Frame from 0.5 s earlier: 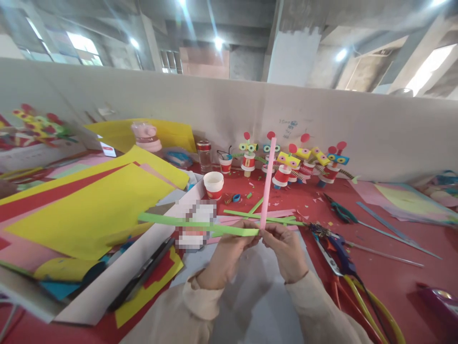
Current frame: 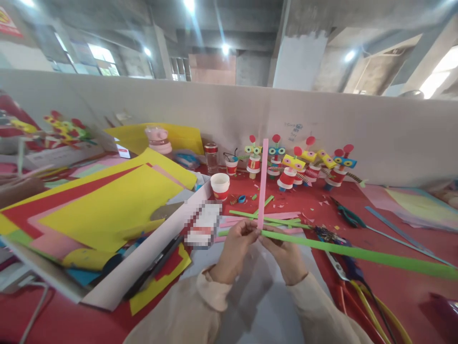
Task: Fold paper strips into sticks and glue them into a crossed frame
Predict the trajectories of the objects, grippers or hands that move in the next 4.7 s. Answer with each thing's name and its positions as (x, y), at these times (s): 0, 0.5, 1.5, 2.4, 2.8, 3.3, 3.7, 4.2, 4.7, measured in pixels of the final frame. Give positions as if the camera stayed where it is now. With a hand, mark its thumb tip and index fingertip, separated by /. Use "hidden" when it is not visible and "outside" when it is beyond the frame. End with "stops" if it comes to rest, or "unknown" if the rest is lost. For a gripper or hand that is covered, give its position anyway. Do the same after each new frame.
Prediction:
pink paper strip: (263, 184) (243, 182) (215, 216) (186, 219) (189, 217) (196, 222) (194, 217) (189, 250) (314, 224)
green paper strip: (343, 250) (313, 210) (271, 177) (266, 181) (261, 184) (270, 183) (273, 184) (268, 186) (256, 185)
left hand: (263, 231)/(258, 227) (264, 229)/(264, 231) (265, 229)/(263, 230) (259, 225)/(255, 241) (256, 222)/(253, 240) (264, 228)/(260, 246) (263, 234)/(262, 244) (264, 235)/(262, 240) (263, 227)/(261, 234)
right hand: (261, 236)/(259, 229) (265, 232)/(265, 233) (269, 229)/(267, 240) (273, 230)/(276, 246) (274, 226)/(272, 235) (269, 229)/(267, 240) (266, 230)/(267, 236) (264, 231)/(265, 237) (265, 228)/(262, 234)

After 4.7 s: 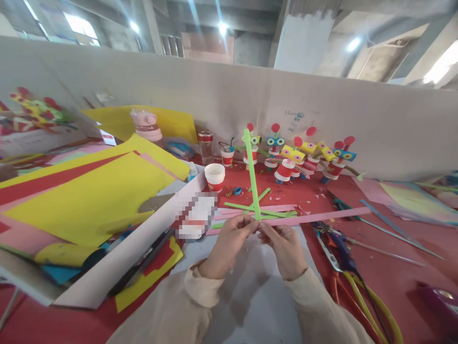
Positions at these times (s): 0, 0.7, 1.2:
pink paper strip: (313, 218) (293, 195) (293, 186)
green paper strip: (253, 176) (228, 181) (210, 187)
left hand: (259, 221)/(257, 228) (260, 220)/(258, 224) (266, 228)/(264, 231)

